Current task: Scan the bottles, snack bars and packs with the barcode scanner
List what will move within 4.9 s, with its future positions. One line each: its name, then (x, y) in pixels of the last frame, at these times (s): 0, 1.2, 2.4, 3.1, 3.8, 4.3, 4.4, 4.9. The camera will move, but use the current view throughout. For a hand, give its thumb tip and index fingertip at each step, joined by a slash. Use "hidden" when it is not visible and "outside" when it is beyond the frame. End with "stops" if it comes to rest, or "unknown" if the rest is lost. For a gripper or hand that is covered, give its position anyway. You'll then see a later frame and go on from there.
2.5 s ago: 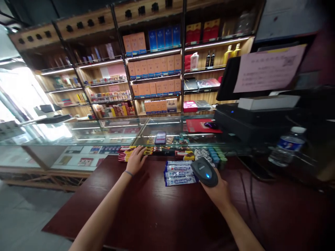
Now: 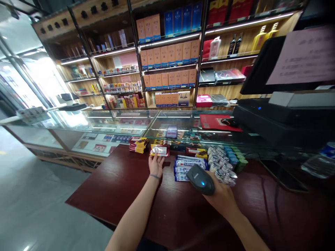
black handheld barcode scanner: (200, 180) (200, 180) (202, 181) (211, 176) (236, 170) stops
yellow and red snack pack: (160, 151) (153, 147) (141, 141) (139, 139) stops
left hand: (157, 152)/(155, 154) (151, 148)/(148, 147) (141, 146)/(143, 142) (146, 147)/(146, 138) (196, 154)/(200, 151) (198, 157)/(199, 154) (198, 156)/(198, 155) (190, 150)/(195, 148)
right hand: (204, 185)/(203, 172) (204, 185)/(202, 176) (206, 185)/(203, 175) (211, 181)/(214, 171) (228, 174)/(236, 170) stops

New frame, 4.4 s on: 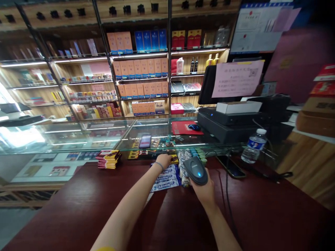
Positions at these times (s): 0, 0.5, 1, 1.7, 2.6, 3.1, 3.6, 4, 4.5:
black handheld barcode scanner: (196, 171) (196, 170) (185, 178) (169, 190) (172, 186) (173, 185) (174, 185) (174, 185) (185, 178)
yellow and red snack pack: (172, 158) (165, 154) (138, 159) (131, 161) (118, 156) (109, 154) (110, 153) (109, 153) (107, 152)
left hand: (171, 162)/(171, 161) (162, 158)/(166, 155) (137, 161)/(136, 161) (129, 165)/(128, 163) (116, 159)/(116, 161) (104, 159)/(106, 152) (110, 155)/(108, 154) (113, 157)/(110, 153) (119, 158)/(116, 153)

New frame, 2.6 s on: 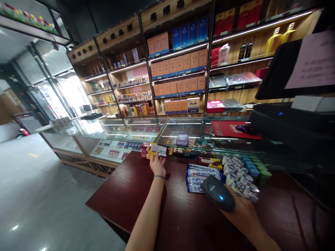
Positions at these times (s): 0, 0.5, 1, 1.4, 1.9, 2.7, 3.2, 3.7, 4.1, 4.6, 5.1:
black handheld barcode scanner: (218, 193) (219, 192) (220, 192) (221, 193) (236, 188) (254, 184) (252, 184) (250, 183) (244, 184) (214, 194) (213, 196)
yellow and red snack pack: (159, 149) (152, 146) stops
yellow and red snack pack: (210, 161) (210, 161) (210, 161) (210, 161) (210, 161) (210, 161) (213, 163) (210, 160) (182, 152) (168, 156) (168, 155)
left hand: (157, 151)/(157, 154) (147, 150)/(149, 144) (151, 147)/(150, 146) (154, 150)/(152, 146) (160, 151)/(158, 146) (212, 164)/(217, 161) (215, 167)/(217, 166) (208, 161)/(210, 159) (179, 154)/(178, 154) (166, 158)/(165, 159) (165, 157)/(165, 158)
right hand: (223, 198)/(219, 187) (223, 198)/(220, 187) (224, 198)/(220, 187) (224, 198)/(222, 188) (232, 192)/(236, 182) (244, 188)/(252, 183) (242, 188)/(250, 183) (242, 188)/(249, 182) (238, 189)/(246, 180) (219, 202)/(214, 185) (220, 204)/(213, 190)

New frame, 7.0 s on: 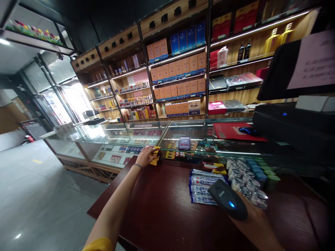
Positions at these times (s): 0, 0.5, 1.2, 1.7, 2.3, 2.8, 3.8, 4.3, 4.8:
black handheld barcode scanner: (228, 199) (236, 193) (251, 193) (251, 193) (230, 199) (232, 198) (237, 197) stops
blue and white snack bar: hidden (207, 180) (213, 183) (194, 164) (189, 169) (188, 169) (149, 171) (149, 167) (148, 166)
left hand: (155, 157)/(156, 151) (169, 161)/(169, 152) (211, 187)/(211, 181) (193, 170)/(194, 167) (187, 165)/(191, 170) (186, 165)/(190, 168) (147, 171)/(150, 168) (148, 170)/(150, 164) (150, 172)/(151, 166)
right hand: (230, 205)/(227, 194) (236, 200)/(238, 187) (242, 197)/(250, 189) (242, 197)/(250, 188) (234, 208)/(229, 191) (234, 207)/(231, 191) (237, 205)/(237, 191) stops

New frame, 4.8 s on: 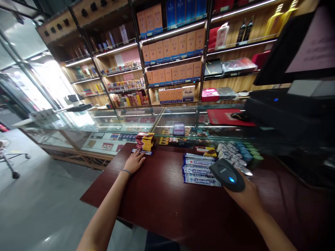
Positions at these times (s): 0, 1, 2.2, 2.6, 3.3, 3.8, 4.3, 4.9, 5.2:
black handheld barcode scanner: (227, 175) (236, 171) (221, 177) (223, 175) (226, 175) (226, 176) (229, 174) (233, 171) (234, 172)
blue and white snack bar: (199, 163) (207, 164) (185, 158) (177, 150) (141, 158) (142, 156) stops
left hand: (144, 158)/(145, 152) (203, 165)/(206, 163) (183, 156)/(184, 155) (176, 153)/(176, 150) (138, 160)/(142, 157) (141, 160)/(142, 154) (143, 159)/(145, 154) (195, 170)/(197, 165) (199, 174)/(200, 170)
right hand: (225, 181)/(228, 170) (230, 177)/(235, 167) (222, 183)/(221, 172) (223, 181)/(224, 170) (225, 181)/(227, 172) (224, 182)/(227, 172) unknown

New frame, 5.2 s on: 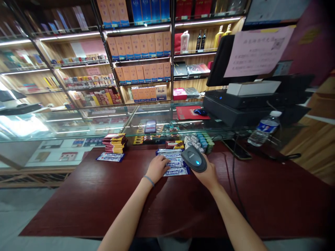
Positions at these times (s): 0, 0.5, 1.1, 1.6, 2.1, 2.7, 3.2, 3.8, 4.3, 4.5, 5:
black handheld barcode scanner: (194, 159) (191, 160) (185, 164) (177, 168) (170, 171) (176, 169) (194, 159) (197, 158) (192, 159) (188, 161) (187, 162)
blue and white snack bar: (173, 162) (156, 153) (154, 152) (134, 149) (110, 163) (112, 161) (107, 162) stops
blue and white snack bar: hidden hidden hidden hidden hidden (170, 161) (170, 161) (175, 160) (158, 148) stops
left hand: (170, 166)/(170, 162) (154, 152)/(156, 151) (153, 151)/(155, 151) (135, 154)/(133, 147) (105, 165)/(110, 161) (106, 163)/(112, 158) (151, 157)/(154, 151) (170, 160)/(172, 157) (158, 151)/(159, 150) stops
right hand: (191, 164)/(195, 157) (190, 166)/(192, 157) (187, 170)/(185, 162) (180, 172)/(178, 164) (174, 174)/(171, 166) (178, 171)/(177, 163) (190, 164)/(194, 155) (192, 163)/(197, 154) (191, 165)/(192, 156) (189, 167)/(189, 157) (189, 167)/(189, 158)

